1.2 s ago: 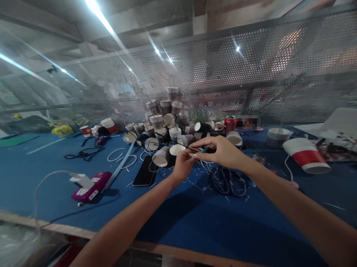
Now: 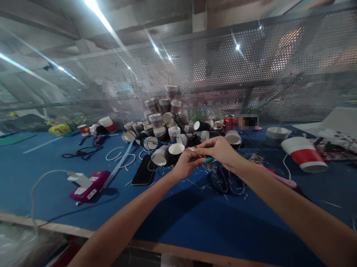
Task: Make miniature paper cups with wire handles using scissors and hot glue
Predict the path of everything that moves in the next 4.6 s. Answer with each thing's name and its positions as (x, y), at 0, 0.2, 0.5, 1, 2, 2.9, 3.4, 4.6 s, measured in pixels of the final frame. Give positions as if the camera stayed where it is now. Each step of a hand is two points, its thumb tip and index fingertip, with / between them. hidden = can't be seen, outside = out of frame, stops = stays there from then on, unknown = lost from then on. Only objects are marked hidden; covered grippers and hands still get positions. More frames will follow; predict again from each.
thin black wire: (184, 141) (180, 137) (179, 139) (179, 141) (179, 141) (175, 144) stops
small teal tool: (208, 160) (203, 157) (193, 142) (194, 143) (193, 143) (196, 145) stops
left hand: (212, 160)/(211, 164) (207, 155)/(206, 158) (194, 144)/(195, 147) (195, 145)/(195, 146) (194, 145)/(195, 146) (198, 145)/(199, 146) stops
right hand: (191, 151)/(193, 151) (193, 153)/(193, 148) (206, 156)/(207, 159) (208, 154)/(209, 157) (209, 153)/(209, 156) (210, 149)/(210, 151) (208, 148)/(205, 150) (205, 153)/(206, 153)

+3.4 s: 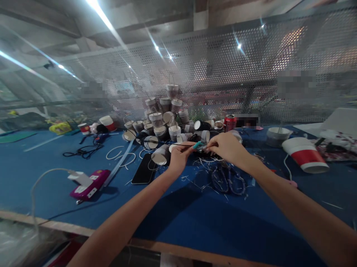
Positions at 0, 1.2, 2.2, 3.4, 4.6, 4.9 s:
thin black wire: (176, 144) (177, 144) (179, 142) (179, 131) (190, 144) (191, 145)
left hand: (198, 145)/(198, 145) (198, 146)/(199, 147) (196, 145)/(196, 144) (191, 144)/(174, 133) (195, 154)/(192, 148) (194, 155)/(192, 148)

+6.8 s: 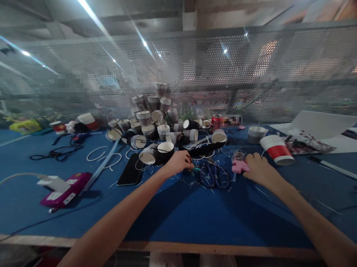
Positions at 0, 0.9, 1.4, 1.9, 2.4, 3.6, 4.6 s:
pink hot glue gun: (242, 166) (223, 157) (216, 157) (215, 157) (215, 158) (237, 157) (247, 166)
left hand: (193, 168)/(190, 164) (193, 168)/(191, 163) (193, 169)/(191, 164) (193, 169)/(192, 163) (194, 169)/(191, 162) (192, 167)/(190, 162) (190, 162)/(189, 156)
right hand: (247, 170)/(247, 164) (222, 160)/(222, 162) (215, 160)/(216, 164) (214, 161)/(217, 166) (214, 160)/(218, 165) (241, 162)/(243, 162) (203, 160)/(202, 164)

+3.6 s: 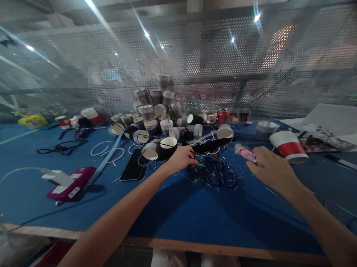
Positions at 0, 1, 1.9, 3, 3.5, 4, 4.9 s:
pink hot glue gun: (248, 155) (264, 166) stops
thin black wire: (170, 146) (172, 142) (175, 140) (172, 143) (176, 140) stops
left hand: (196, 164)/(194, 158) (194, 158)/(193, 153) (194, 155)/(195, 143) (192, 152)/(190, 147) (192, 151)/(192, 147) (193, 148)/(192, 141) (195, 148)/(194, 143)
right hand: (249, 160)/(251, 160) (208, 157)/(207, 160) (211, 149)/(210, 153) (204, 149)/(203, 155) (203, 153)/(203, 156) (202, 148)/(202, 149) (200, 151)/(206, 147)

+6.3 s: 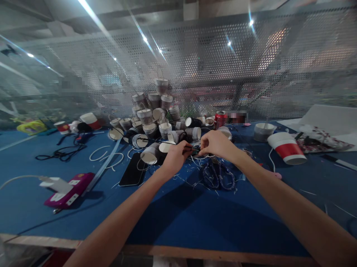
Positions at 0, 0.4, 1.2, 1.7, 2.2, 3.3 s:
right hand: (199, 155)/(203, 152) (197, 154)/(199, 158) (200, 148)/(201, 148) (198, 153)/(199, 153) stops

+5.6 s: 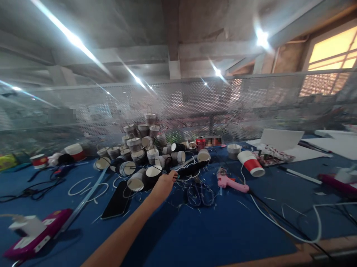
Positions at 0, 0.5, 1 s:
thin black wire: (159, 170) (160, 171) (145, 168)
left hand: (171, 180)/(177, 176) (174, 181)/(179, 176) (171, 180)/(168, 167)

